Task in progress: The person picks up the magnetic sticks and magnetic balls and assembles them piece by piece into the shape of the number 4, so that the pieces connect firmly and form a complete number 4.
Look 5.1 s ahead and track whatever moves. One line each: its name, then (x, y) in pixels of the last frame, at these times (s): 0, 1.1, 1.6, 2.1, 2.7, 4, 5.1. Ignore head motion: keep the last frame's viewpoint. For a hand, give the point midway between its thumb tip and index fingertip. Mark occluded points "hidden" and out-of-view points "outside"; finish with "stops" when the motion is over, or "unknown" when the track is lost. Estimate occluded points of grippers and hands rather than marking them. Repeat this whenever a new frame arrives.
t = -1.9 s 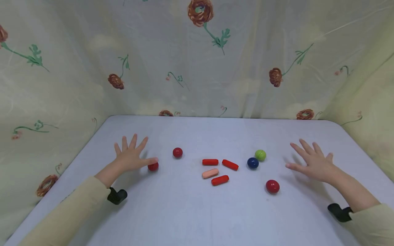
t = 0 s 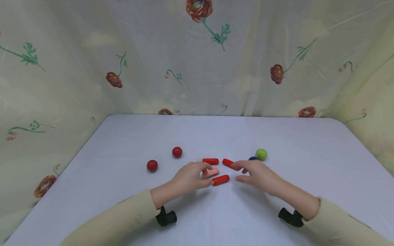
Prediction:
red magnetic ball: (152, 165) (152, 165) (152, 165) (153, 166) (153, 167) (195, 180) (204, 183)
left hand: (215, 174) (217, 179) (213, 177) (168, 159) (162, 165) (202, 177) (211, 181)
right hand: (235, 171) (226, 180) stops

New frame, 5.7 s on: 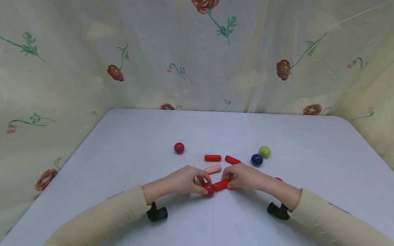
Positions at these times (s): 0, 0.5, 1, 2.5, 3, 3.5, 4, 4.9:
red magnetic ball: (209, 189) (210, 189) (209, 184) (209, 185) (209, 185) (207, 190) (207, 203) (201, 208)
red magnetic ball: (279, 179) (279, 179) (279, 179) (251, 182) (242, 185) (238, 183) (227, 179) (221, 183)
red magnetic stick: (221, 185) (223, 185) (225, 183) (224, 186) (224, 186) (223, 187) (219, 190) (213, 194)
left hand: (213, 184) (217, 187) (216, 181) (215, 182) (215, 182) (213, 188) (213, 200) (207, 204)
right hand: (227, 180) (229, 181) (236, 173) (250, 180) (241, 182) (238, 180) (228, 175) (218, 168)

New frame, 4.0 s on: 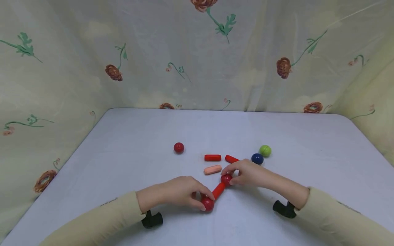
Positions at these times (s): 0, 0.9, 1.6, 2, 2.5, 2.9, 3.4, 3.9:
red magnetic ball: (207, 204) (201, 209) (200, 203) (198, 192) (199, 183) stops
red magnetic ball: (227, 179) (221, 183) (215, 175) (200, 164) (199, 157) stops
red magnetic stick: (219, 191) (213, 194) (209, 188) (199, 176) (199, 168) stops
pink magnetic stick: (212, 169) (212, 170) (220, 164) (224, 167) (223, 175) (217, 179) (214, 181) (214, 182)
left hand: (212, 200) (207, 205) (206, 199) (203, 189) (204, 180) stops
right hand: (228, 175) (218, 168) (226, 163) (231, 165) (230, 173) (224, 177) (221, 179) (221, 180)

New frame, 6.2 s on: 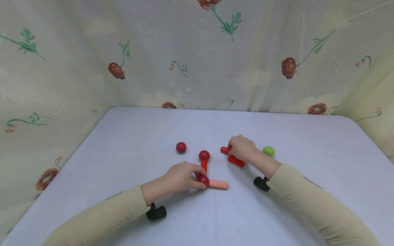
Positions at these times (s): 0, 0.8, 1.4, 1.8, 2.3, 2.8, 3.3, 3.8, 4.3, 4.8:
blue magnetic ball: (261, 160) (261, 160) (260, 161) (259, 163) (250, 170) (240, 182) (237, 183) (235, 183) stops
right hand: (231, 149) (255, 150) (259, 159) (258, 160) (249, 168) (241, 178) (239, 180) (237, 180) (236, 180) (241, 159)

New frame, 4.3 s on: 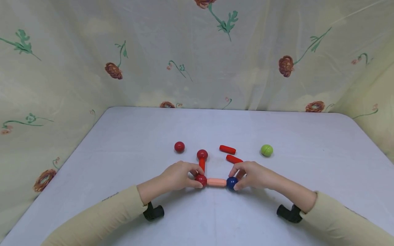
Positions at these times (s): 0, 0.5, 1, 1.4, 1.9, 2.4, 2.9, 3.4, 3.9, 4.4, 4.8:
red magnetic stick: (234, 159) (234, 159) (234, 162) (236, 165) (233, 167) stops
left hand: (206, 178) (206, 178) (206, 178) (206, 178) (207, 178) (207, 179) (207, 178) (207, 179) (211, 177) (232, 179) (235, 180)
right hand: (234, 179) (239, 158) (234, 158) (234, 160) (233, 163) (233, 164) (232, 165) (233, 168) (233, 168) (234, 169) (236, 166)

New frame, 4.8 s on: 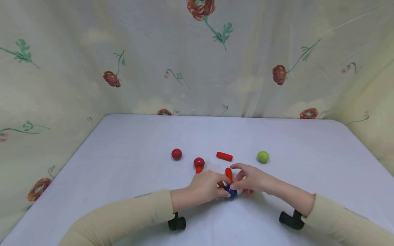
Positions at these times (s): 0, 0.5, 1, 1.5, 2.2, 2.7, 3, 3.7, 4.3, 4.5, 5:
red magnetic ball: (199, 163) (199, 163) (199, 163) (199, 163) (199, 163) (199, 163) (199, 163) (200, 162) (200, 157) stops
red magnetic stick: (199, 170) (199, 170) (199, 170) (199, 170) (199, 170) (199, 170) (199, 170) (200, 169) (200, 163) stops
red magnetic stick: (224, 156) (224, 156) (224, 156) (224, 156) (224, 156) (231, 154) (241, 160) (245, 182) (242, 195) (239, 196) (233, 196)
red magnetic stick: (229, 175) (229, 175) (229, 175) (229, 175) (229, 175) (229, 175) (229, 175) (230, 174) (229, 168) stops
blue magnetic ball: (231, 191) (231, 192) (231, 192) (231, 192) (231, 191) (231, 192) (231, 192) (231, 190) (231, 182) stops
green magnetic ball: (263, 157) (264, 157) (237, 164) (228, 164) (229, 165) (229, 165) (229, 165) (229, 163) (228, 157) stops
left hand: (232, 186) (232, 187) (232, 187) (232, 187) (232, 187) (232, 187) (232, 186) (232, 184) (232, 176) stops
right hand: (233, 172) (259, 154) (236, 159) (229, 160) (233, 152) (231, 151) (238, 156) (243, 177) (241, 190) (239, 191) (237, 192)

